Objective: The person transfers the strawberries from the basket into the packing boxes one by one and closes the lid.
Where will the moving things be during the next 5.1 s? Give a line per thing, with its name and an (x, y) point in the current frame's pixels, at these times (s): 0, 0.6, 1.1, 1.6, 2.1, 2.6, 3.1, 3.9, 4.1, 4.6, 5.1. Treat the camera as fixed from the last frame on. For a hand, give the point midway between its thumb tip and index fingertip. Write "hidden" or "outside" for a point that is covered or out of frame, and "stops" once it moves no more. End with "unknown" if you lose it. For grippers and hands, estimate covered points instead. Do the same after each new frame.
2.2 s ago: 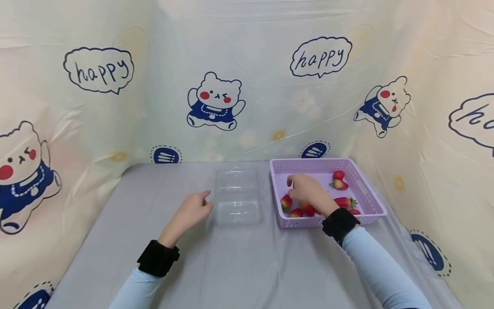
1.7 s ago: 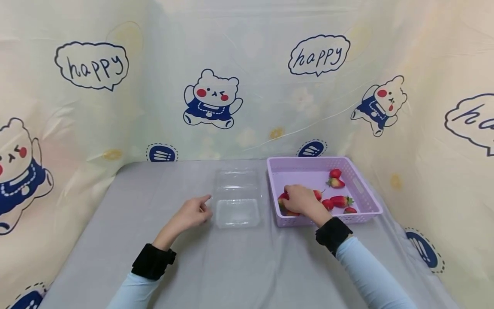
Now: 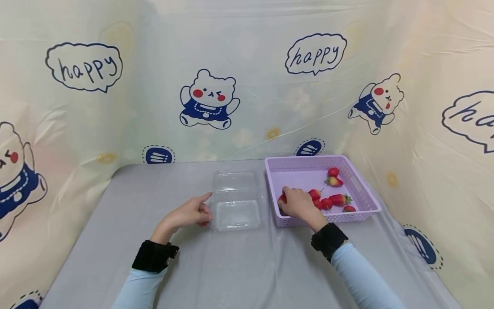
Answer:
red and yellow strawberry: (283, 201) (282, 200) (283, 197) (283, 191) (278, 183) (263, 189) (251, 197) (240, 204) (239, 205) stops
right hand: (274, 201) (273, 202) (274, 200) (274, 191) (269, 182) (254, 190) (242, 199) (232, 206) (231, 207) stops

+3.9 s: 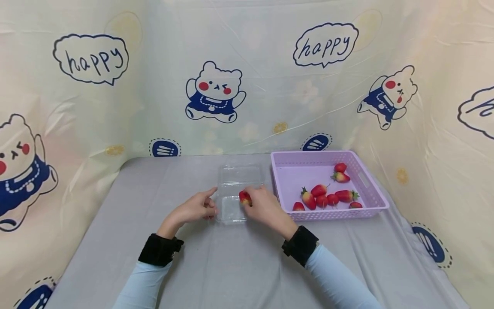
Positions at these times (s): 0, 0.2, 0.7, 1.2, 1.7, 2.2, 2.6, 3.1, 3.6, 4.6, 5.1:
red and yellow strawberry: (245, 198) (244, 199) (242, 202) (241, 200) (239, 200) (235, 199) (232, 199) stops
right hand: (237, 200) (236, 201) (233, 204) (232, 202) (234, 203) (230, 204) (230, 205) (229, 206) (228, 205) (236, 202) (247, 199)

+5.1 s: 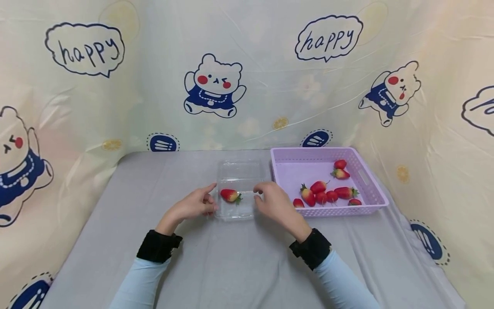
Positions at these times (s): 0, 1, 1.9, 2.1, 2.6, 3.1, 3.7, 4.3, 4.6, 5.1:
right hand: (246, 196) (265, 194) (291, 201) (292, 203) (290, 203) stops

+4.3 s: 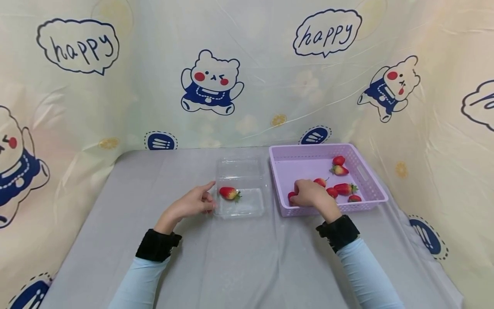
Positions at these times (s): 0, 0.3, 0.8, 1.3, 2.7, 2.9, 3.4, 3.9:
red and yellow strawberry: (293, 198) (293, 198) (293, 198) (291, 193) (286, 180) (282, 179) (272, 181) (261, 185)
right hand: (286, 199) (287, 200) (286, 199) (284, 196) (278, 182) (275, 182) (265, 183) (254, 187)

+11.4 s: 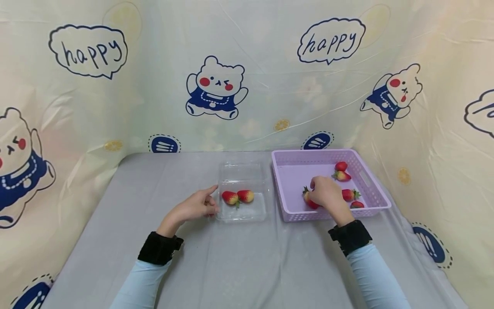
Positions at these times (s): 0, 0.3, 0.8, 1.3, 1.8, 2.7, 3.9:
red and yellow strawberry: (309, 199) (309, 199) (306, 198) (303, 197) (303, 197) (302, 192) (298, 185)
right hand: (301, 194) (300, 197) (299, 197) (296, 196) (296, 198) (293, 194) (290, 187)

